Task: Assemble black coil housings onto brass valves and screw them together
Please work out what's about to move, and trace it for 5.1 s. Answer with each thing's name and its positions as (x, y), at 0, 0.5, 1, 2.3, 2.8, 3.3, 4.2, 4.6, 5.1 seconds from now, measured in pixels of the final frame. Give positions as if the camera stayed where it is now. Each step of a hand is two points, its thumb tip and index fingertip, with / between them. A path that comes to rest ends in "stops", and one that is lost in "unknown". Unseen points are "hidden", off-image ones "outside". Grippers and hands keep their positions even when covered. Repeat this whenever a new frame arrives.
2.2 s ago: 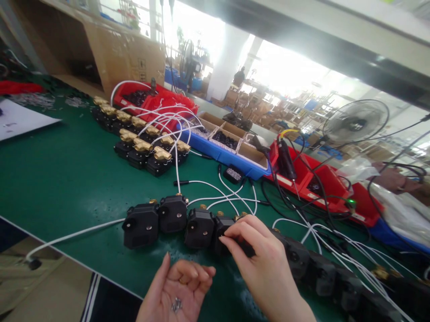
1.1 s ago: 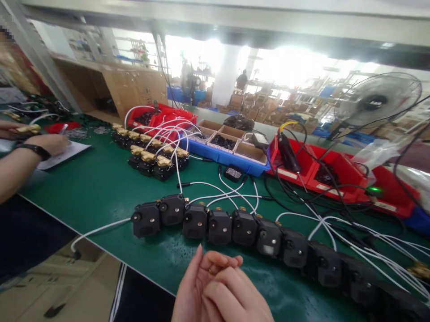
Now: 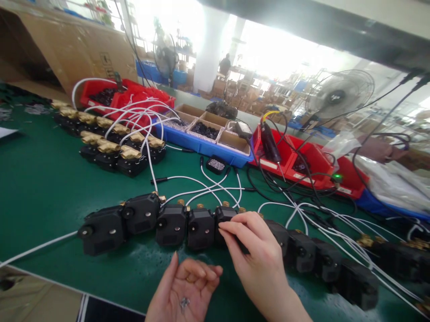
handful of small silver screws: (184, 303) (184, 302) hidden (221, 296) hidden hidden (264, 296) (255, 295) (255, 294)
small silver screw: hidden hidden hidden hidden hidden hidden (275, 273) (278, 239) (278, 238)
left hand: (188, 258)/(192, 275) (188, 256)/(192, 273) (208, 255)/(222, 270) (221, 256)/(229, 271) unknown
right hand: (226, 227)/(221, 230) (231, 221)/(231, 223) (221, 294)/(202, 304) (254, 232)/(255, 245) (261, 227)/(265, 235) (245, 292)/(224, 295) (284, 279)/(284, 290) (287, 242)/(283, 249) (287, 238)/(287, 249)

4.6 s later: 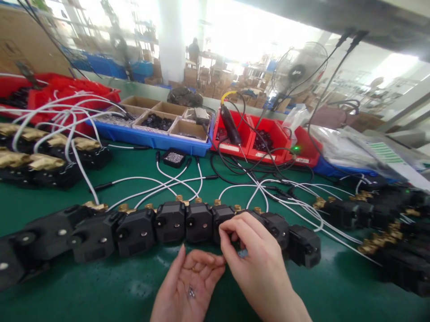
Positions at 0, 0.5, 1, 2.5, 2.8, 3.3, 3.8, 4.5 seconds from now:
handful of small silver screws: (191, 292) (190, 292) (190, 293) (168, 309) (166, 302) (167, 307) (163, 309) (173, 293)
small silver screw: (220, 227) (219, 226) (231, 258) hidden (218, 258) (219, 261) (221, 266) (220, 229)
left hand: (193, 249)/(202, 257) (193, 248)/(202, 257) (191, 247)/(196, 263) (164, 253)/(178, 276) (168, 249)/(173, 271) (161, 253)/(175, 275) (162, 257)/(174, 278) (172, 249)/(170, 269)
right hand: (228, 228)/(223, 237) (228, 224)/(227, 236) (241, 264)/(233, 268) unknown

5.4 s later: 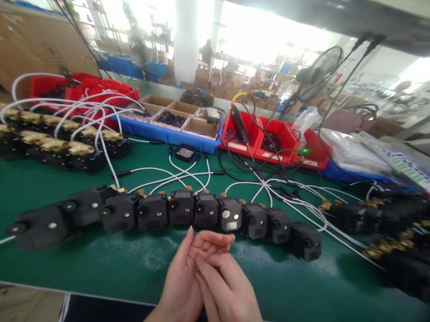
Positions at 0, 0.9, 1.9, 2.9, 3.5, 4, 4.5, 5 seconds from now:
left hand: (199, 228)/(213, 239) (216, 231)/(226, 238) (219, 233)/(225, 239) (221, 229)/(236, 238) (215, 229)/(235, 242) (217, 229)/(230, 236) (217, 228)/(233, 236) (216, 230)/(229, 234)
right hand: (194, 276)/(197, 271) (264, 236)/(262, 237) (262, 222)/(257, 223) (234, 275)/(223, 279) (230, 279)/(218, 280) (241, 260)/(235, 272) (230, 267)/(219, 267) (255, 247)/(249, 251)

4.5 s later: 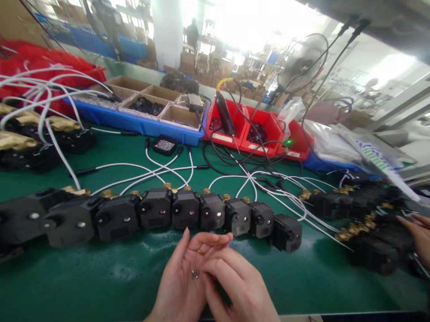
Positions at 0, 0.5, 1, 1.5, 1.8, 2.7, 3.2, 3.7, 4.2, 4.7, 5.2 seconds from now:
small silver screw: hidden hidden hidden hidden (212, 274) (238, 222) (235, 219) stops
left hand: (196, 231)/(213, 240) (196, 232)/(208, 237) (192, 230)/(209, 235) (192, 233)/(215, 244) (194, 233)/(213, 243) (196, 236)/(209, 240) (196, 236)/(208, 240) (196, 237)/(207, 242) (194, 234)/(214, 244) (192, 234)/(215, 247) (188, 241)/(205, 239)
right hand: (209, 273)/(196, 275) (235, 250)/(228, 256) (249, 261)/(243, 263) (204, 283)/(195, 289) (224, 274)/(217, 290) (247, 222)/(242, 227) (242, 218)/(240, 225) (239, 216)/(241, 218) (221, 276)/(209, 276) (199, 288)/(191, 299) (270, 223)/(267, 224)

